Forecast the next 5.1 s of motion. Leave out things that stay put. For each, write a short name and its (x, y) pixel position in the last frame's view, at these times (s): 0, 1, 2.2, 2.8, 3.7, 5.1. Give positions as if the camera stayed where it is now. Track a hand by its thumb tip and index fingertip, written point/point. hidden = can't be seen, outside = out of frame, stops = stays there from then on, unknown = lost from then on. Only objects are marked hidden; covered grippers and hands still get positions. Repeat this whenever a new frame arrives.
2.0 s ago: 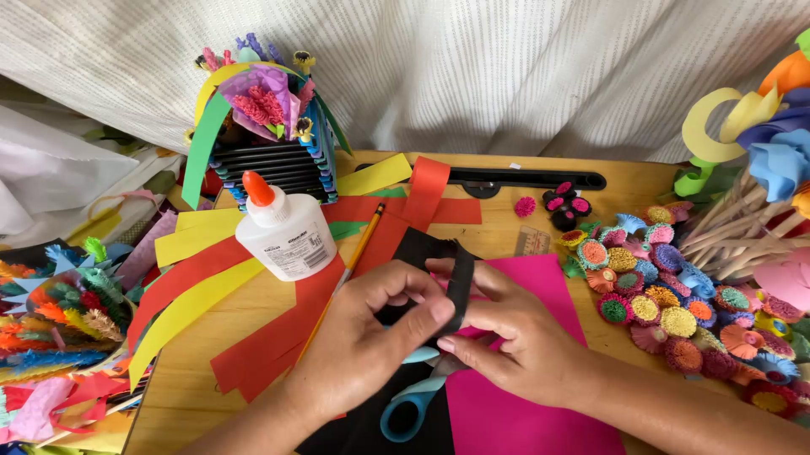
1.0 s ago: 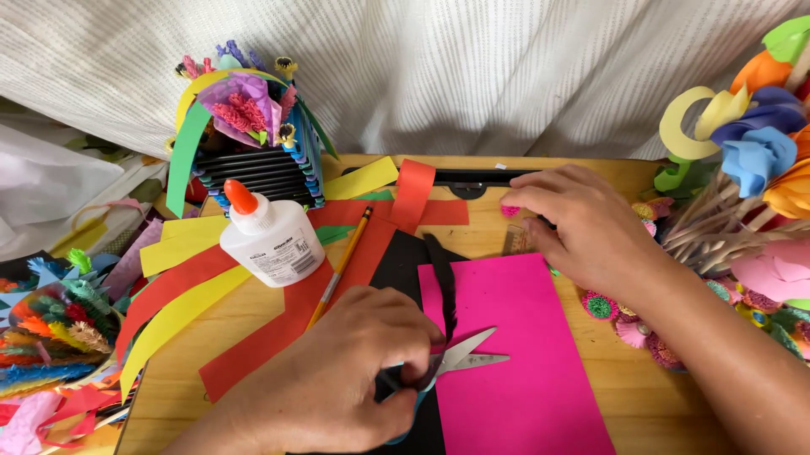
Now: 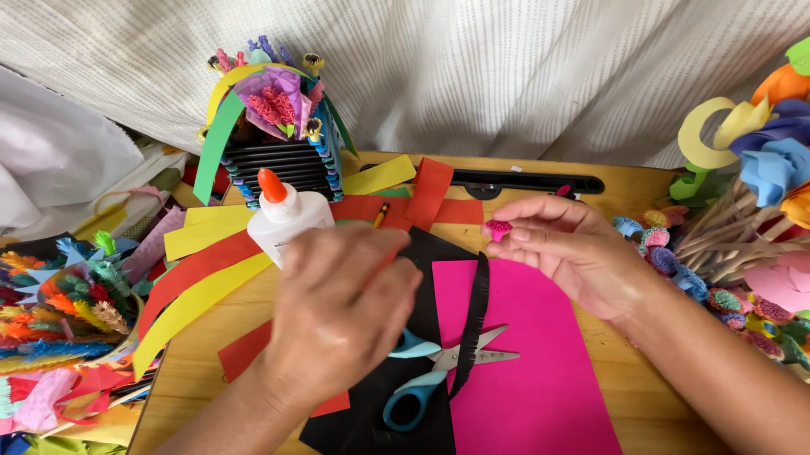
small pink fringed paper roll: (499, 230) (494, 244) (481, 274) (457, 302) (455, 309) (465, 286)
white glue bottle with orange cap: (290, 224) (298, 219) (406, 244) (415, 257) (415, 261) (387, 242)
left hand: (414, 274)/(403, 270) (329, 241)/(312, 215) (415, 275)/(402, 210) (420, 276)/(403, 220) (417, 280)/(408, 227) (401, 260)/(298, 145)
right hand: (519, 235)/(503, 215) (517, 246)/(500, 226) (488, 291)/(478, 228) (469, 321)/(448, 260) (468, 329)/(448, 260) (472, 301)/(455, 242)

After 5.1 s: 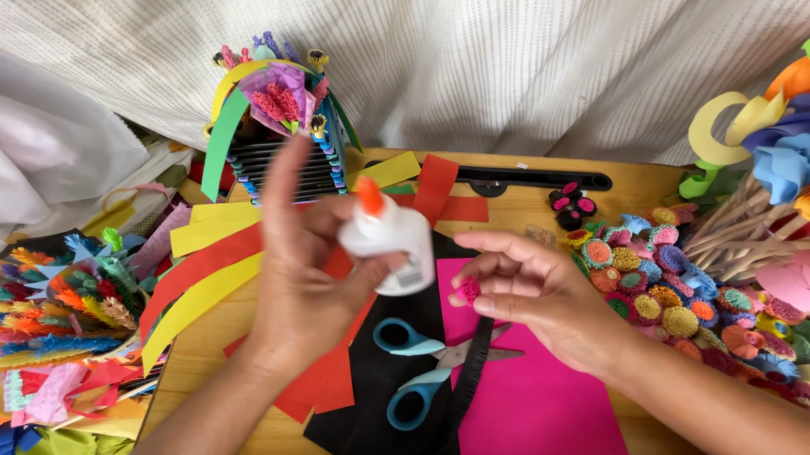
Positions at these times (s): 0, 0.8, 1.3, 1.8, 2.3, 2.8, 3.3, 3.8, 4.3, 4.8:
small pink fringed paper roll: (470, 291) (489, 268) (496, 261) (484, 271) (480, 281) stops
white glue bottle with orange cap: (390, 244) (300, 202) stops
left hand: (403, 263)/(298, 144) (314, 204)/(206, 122) (338, 232)/(246, 166) (433, 321)/(471, 268) (433, 316)/(469, 266) (421, 303)/(463, 266) (432, 282)/(465, 265) (435, 285)/(467, 272) (422, 303)/(459, 275) (434, 309)/(459, 272)
right hand: (477, 304)/(460, 243) (502, 281)/(507, 261) (512, 265)/(501, 245) (499, 273)/(487, 253) (495, 285)/(489, 272) (491, 297)/(496, 280) (495, 288)/(490, 276) (494, 290)/(489, 276) (493, 295)/(491, 274) (491, 296)/(494, 277)

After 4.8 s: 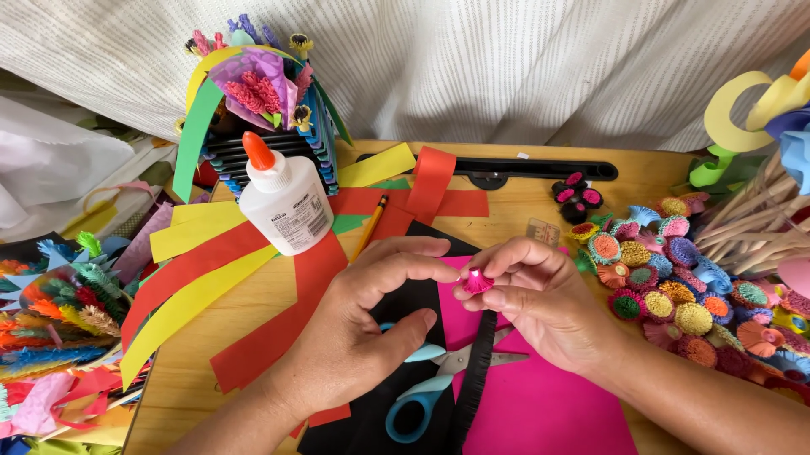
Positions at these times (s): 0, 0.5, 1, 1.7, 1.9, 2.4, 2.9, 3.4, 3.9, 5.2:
small pink fringed paper roll: (476, 281) (473, 285) (471, 287) (474, 281) (481, 278) (478, 286) (480, 293) (472, 295) stops
left hand: (429, 314)/(455, 274) (434, 323)/(461, 281) (431, 323)/(461, 277) (426, 323)/(462, 264) (423, 316)/(455, 256) (426, 322)/(456, 269) (430, 325)/(459, 278) (426, 326)/(460, 283) (425, 325)/(459, 291) (403, 313)/(439, 284)
right hand: (491, 297)/(494, 277) (482, 302)/(488, 284) (480, 304)/(486, 288) (485, 297)/(491, 283) (497, 292)/(500, 277) (498, 290)/(491, 277) (491, 305)/(487, 284) (478, 312)/(479, 284) stops

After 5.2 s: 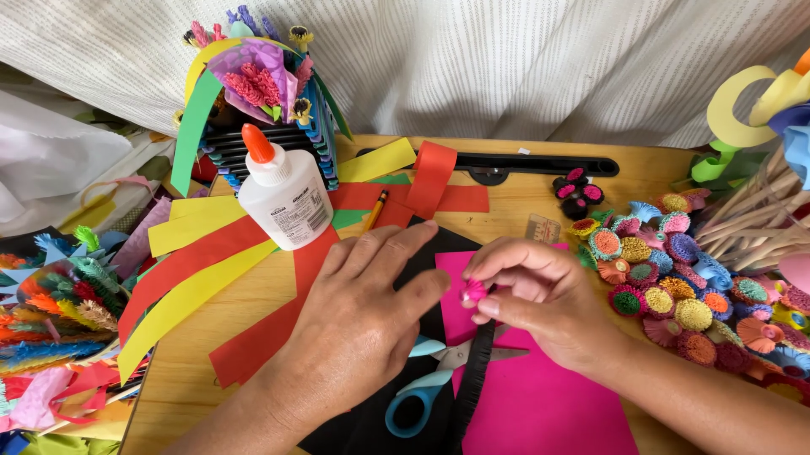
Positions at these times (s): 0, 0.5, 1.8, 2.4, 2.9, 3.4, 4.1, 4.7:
black fringed paper strip: (476, 361) (476, 361) (456, 348) (447, 344) (439, 301) (432, 355) (471, 303) (471, 297)
small pink fringed paper roll: (473, 292) (532, 211) (516, 232) (481, 272) (482, 276) (493, 257) (495, 240) (488, 236)
left hand: (404, 310)/(441, 280) (433, 278)/(418, 285) (487, 309)/(493, 306) (473, 316)/(470, 324) (457, 302)/(468, 336) (465, 323)/(493, 332) (454, 299)/(458, 290) (452, 311)/(451, 283)
right hand: (478, 307)/(479, 284) (541, 227)/(543, 198) (520, 251)/(521, 216) (494, 290)/(486, 259) (488, 299)/(490, 261) (505, 276)/(501, 238) (513, 263)/(498, 256) (501, 273)/(488, 248)

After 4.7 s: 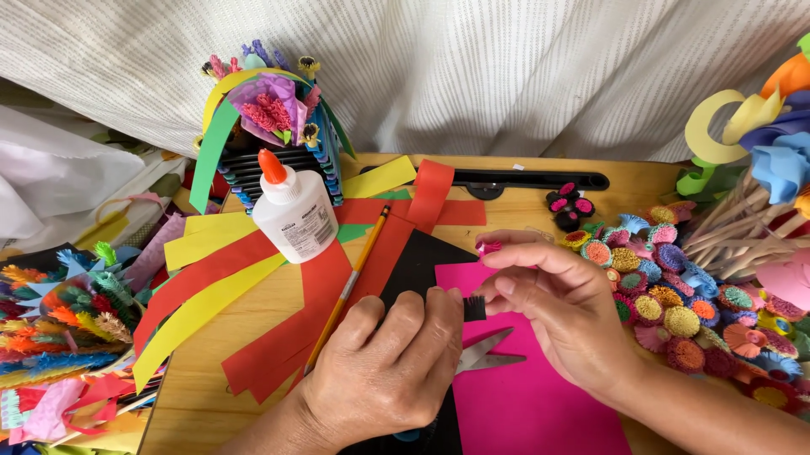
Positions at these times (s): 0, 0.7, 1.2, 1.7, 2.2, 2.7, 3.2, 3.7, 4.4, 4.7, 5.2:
black fringed paper strip: (473, 308) (472, 307) (474, 310) (474, 311) (479, 314) (478, 315) (486, 330) (510, 355) (497, 345) (431, 375) (419, 385)
small pink fringed paper roll: (489, 250) (488, 241) (487, 239) (487, 237) (486, 237) (488, 233) (487, 227) (475, 237) (470, 244) (482, 232) (477, 258)
left hand: (456, 321)/(454, 295) (452, 328)/(452, 297) (457, 329)/(455, 300) (459, 332)/(456, 312) (464, 340)/(455, 325) (469, 339)/(456, 324) (472, 342)/(465, 322) (517, 364)/(479, 386) (517, 355)/(476, 370) (479, 325)/(470, 335) (466, 319)/(450, 310)
right hand: (502, 285)/(488, 262) (487, 296)/(483, 256) (493, 294)/(484, 253) (487, 305)/(485, 250) (497, 301)/(482, 252) (491, 302)/(484, 248) (494, 282)/(483, 238) (477, 297)/(464, 251) (479, 298)/(458, 257) (489, 285)/(476, 243) (497, 285)/(492, 264)

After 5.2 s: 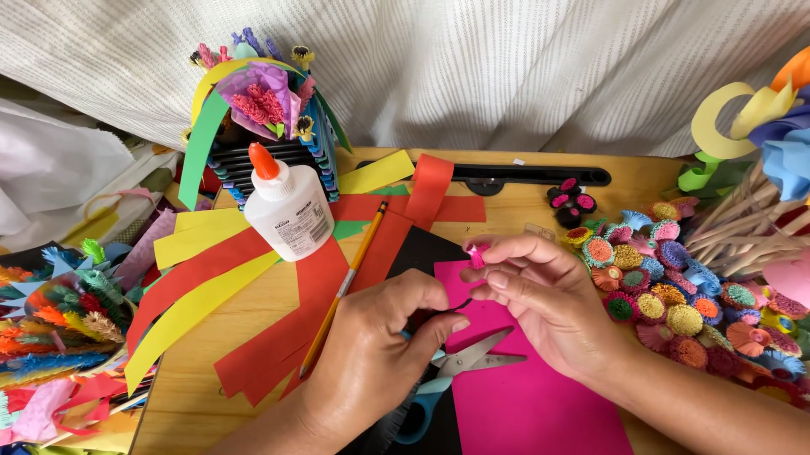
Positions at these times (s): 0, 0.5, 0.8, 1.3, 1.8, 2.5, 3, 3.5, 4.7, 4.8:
black fringed paper strip: (416, 385) (409, 382) (409, 381) (418, 378) (413, 385) (410, 392) (413, 326) (434, 316) (463, 310) (464, 310)
small pink fringed paper roll: (476, 255) (478, 269) (476, 271) (473, 288) (467, 293) (460, 302) (461, 304) (470, 294) stops
left hand: (464, 317)/(448, 308) (464, 310)/(457, 309) (463, 309)/(455, 308) (465, 318)/(461, 311) (465, 314)/(457, 313) (454, 312)/(447, 321) (458, 315)/(453, 325) (463, 319)/(456, 313) (454, 307)/(447, 310) (454, 307)/(447, 310)
right hand: (496, 282)/(490, 261) (493, 283)/(493, 255) (490, 292)/(488, 265) (479, 305)/(485, 280) (478, 312)/(471, 287) (474, 320)/(464, 296) (473, 316)/(468, 303) (479, 309)/(481, 281) (482, 307)/(482, 260) (483, 307)/(483, 259)

